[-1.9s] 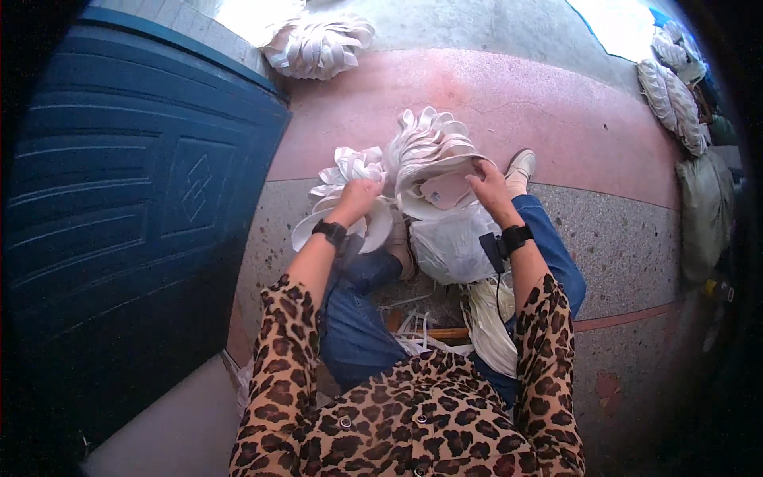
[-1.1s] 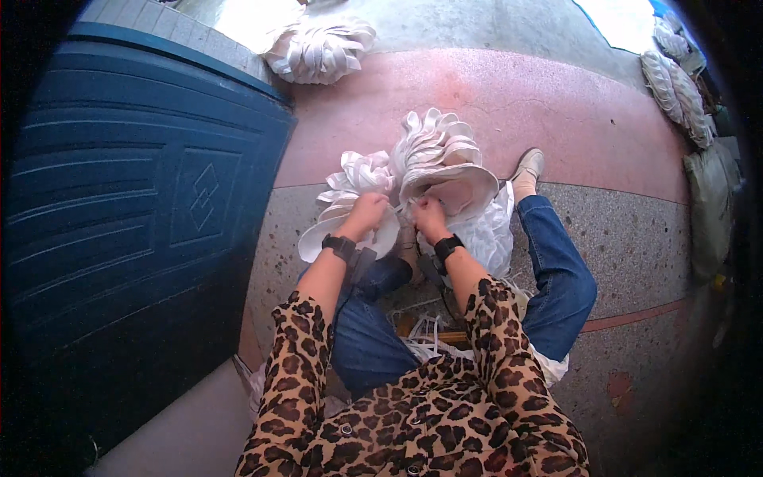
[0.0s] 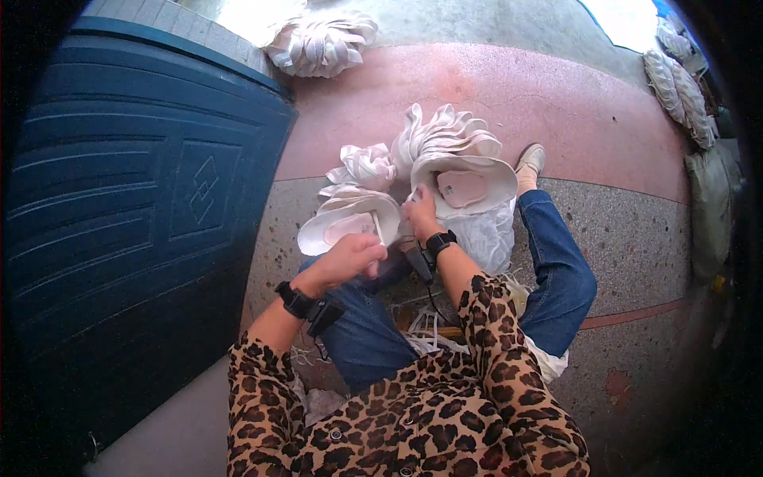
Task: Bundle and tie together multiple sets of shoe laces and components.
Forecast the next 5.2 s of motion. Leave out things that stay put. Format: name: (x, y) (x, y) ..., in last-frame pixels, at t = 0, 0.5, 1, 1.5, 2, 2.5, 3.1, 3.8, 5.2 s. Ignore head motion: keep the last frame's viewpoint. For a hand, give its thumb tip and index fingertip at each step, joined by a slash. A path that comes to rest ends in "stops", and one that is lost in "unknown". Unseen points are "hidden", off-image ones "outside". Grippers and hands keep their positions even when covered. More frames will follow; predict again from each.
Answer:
white tying lace: (381, 233) (390, 223) (428, 220) (389, 248) (391, 199) (411, 218) (405, 219) (394, 198) (384, 205)
left hand: (382, 253)/(380, 265) (384, 231)/(384, 244) (386, 252)/(380, 260) (384, 264)/(383, 273) (382, 250)/(384, 258) (405, 236)/(396, 239) (392, 225)/(395, 225) (391, 194)/(392, 205) (376, 209)/(379, 219)
right hand: (407, 203)/(414, 187) (423, 202)/(425, 201) (427, 248)/(436, 258) (406, 263)/(404, 251) (418, 179)/(409, 190) (383, 236)/(380, 233) (394, 233)/(393, 232) (393, 204)/(395, 208) (389, 211)/(381, 217)

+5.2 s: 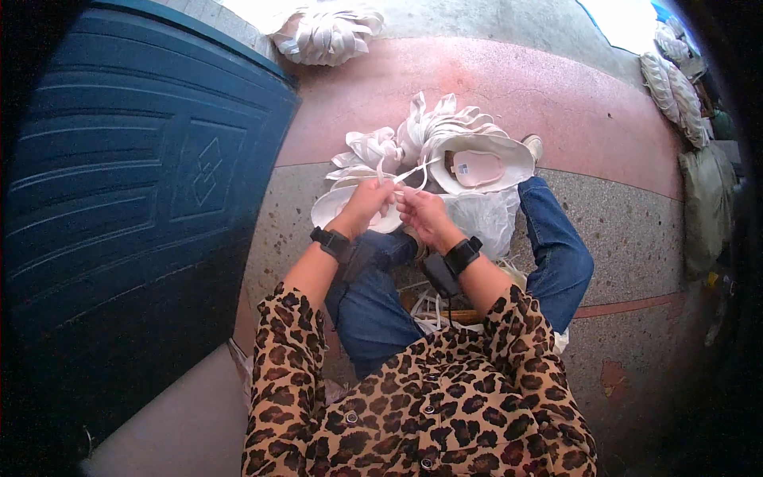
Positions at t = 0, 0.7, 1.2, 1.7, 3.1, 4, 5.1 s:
white tying lace: (403, 181) (383, 177) (396, 180) stops
left hand: (395, 184)/(397, 194) (368, 174)/(377, 177) (370, 163)/(367, 168) (377, 169)/(382, 178) (401, 190)/(400, 189) (389, 176)/(391, 176) (390, 179)/(390, 172)
right hand: (407, 187)/(398, 192) (394, 171)/(386, 177) (401, 179)/(395, 183) (400, 188)/(398, 193) (411, 184)/(406, 187) (400, 183)/(405, 178) (408, 186)/(416, 188)

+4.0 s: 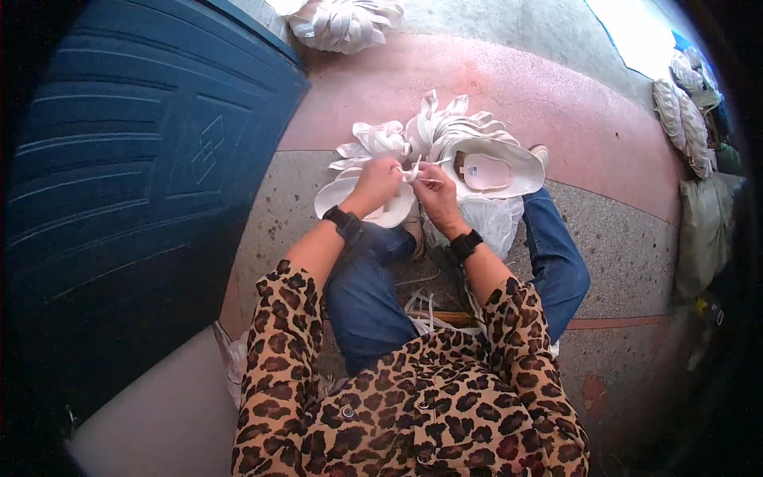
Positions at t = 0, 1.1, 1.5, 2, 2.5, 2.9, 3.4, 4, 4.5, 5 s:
large stack of pink-white shoe uppers: (475, 145) (475, 145) (475, 145) (475, 145) (464, 138) (471, 134) (491, 139) (314, 21) (297, 174) (365, 163)
smaller stack of pink-white shoe uppers: (362, 174) (362, 174) (362, 174) (362, 174) (362, 174) (362, 174) (362, 174) (379, 182) (268, 222) (306, 268)
white tying lace: (410, 175) (413, 179) (424, 188) (422, 217) (427, 202) (433, 201) (485, 189) (291, 62) (263, 178) (361, 234)
few nested pink-white shoe uppers: (491, 168) (491, 168) (491, 168) (491, 168) (480, 169) (512, 194) (539, 232) (442, 85) (426, 122) (434, 184)
left hand: (398, 173)/(400, 173) (398, 176)/(398, 169) (411, 207)/(411, 173) (422, 238)/(413, 229) (413, 239)/(410, 229) (423, 217)/(428, 201) (468, 184)/(473, 182) (283, 61)/(277, 66) (266, 150)/(262, 168) (365, 224)/(360, 236)
right hand: (409, 182)/(414, 177) (416, 185)/(424, 188) (430, 169)/(429, 179) (434, 174)/(430, 178) (514, 143)/(495, 159) (528, 201)/(520, 199) (533, 258)/(533, 239) (526, 93)/(504, 72) (535, 101)/(503, 80) (492, 166)/(482, 156)

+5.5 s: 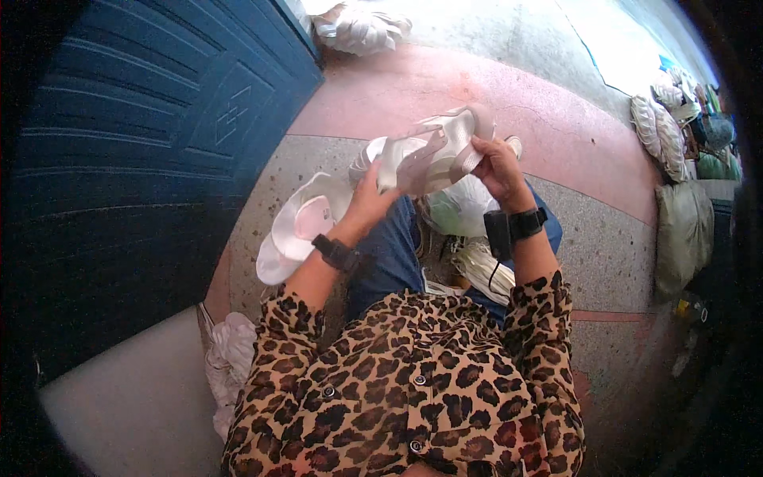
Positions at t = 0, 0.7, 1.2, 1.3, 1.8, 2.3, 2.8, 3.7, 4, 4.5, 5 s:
smaller stack of pink-white shoe uppers: (303, 227) (303, 227) (303, 227) (303, 227) (303, 227) (303, 227) (303, 209) (317, 199) (320, 192) (310, 154) (298, 144)
few nested pink-white shoe uppers: (435, 155) (453, 164) (455, 192) (455, 192) (436, 200) (448, 200) (454, 201) (463, 214) (464, 213) (466, 216) (465, 221)
left hand: (399, 190)/(392, 171) (404, 180)/(388, 146) (416, 188)/(403, 151) (419, 179)/(407, 144) (405, 134)/(405, 141) (323, 275)/(305, 256) (303, 192)/(297, 182) (355, 259)/(340, 253) (324, 241)/(322, 235) (254, 83)/(241, 63) (253, 166)/(270, 160)
right hand: (474, 137)/(464, 133) (477, 167)/(465, 163) (465, 211)/(459, 195) (464, 210)/(457, 197) (444, 219)/(436, 197) (467, 214)/(458, 198) (475, 218)/(467, 202) (482, 225)/(468, 218) (482, 225)/(468, 217) (486, 231)/(475, 220) (482, 237)/(469, 229)

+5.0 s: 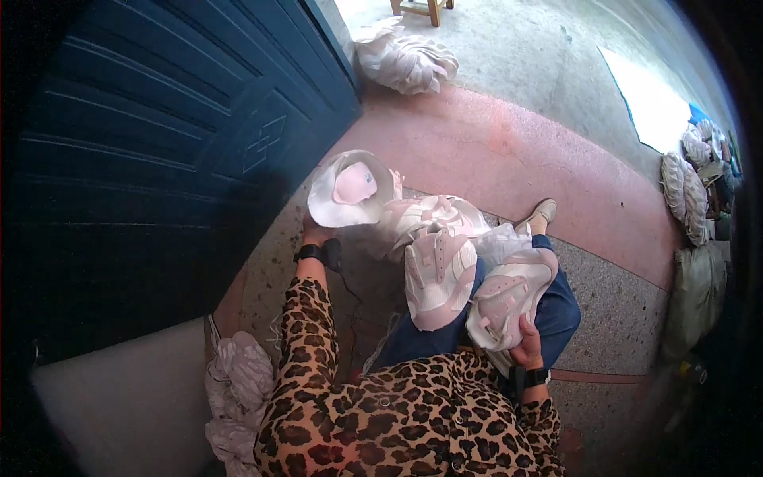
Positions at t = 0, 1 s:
left hand: (307, 202)/(323, 197) (339, 213)/(341, 214)
right hand: (523, 316)/(512, 304) (468, 347)/(472, 335)

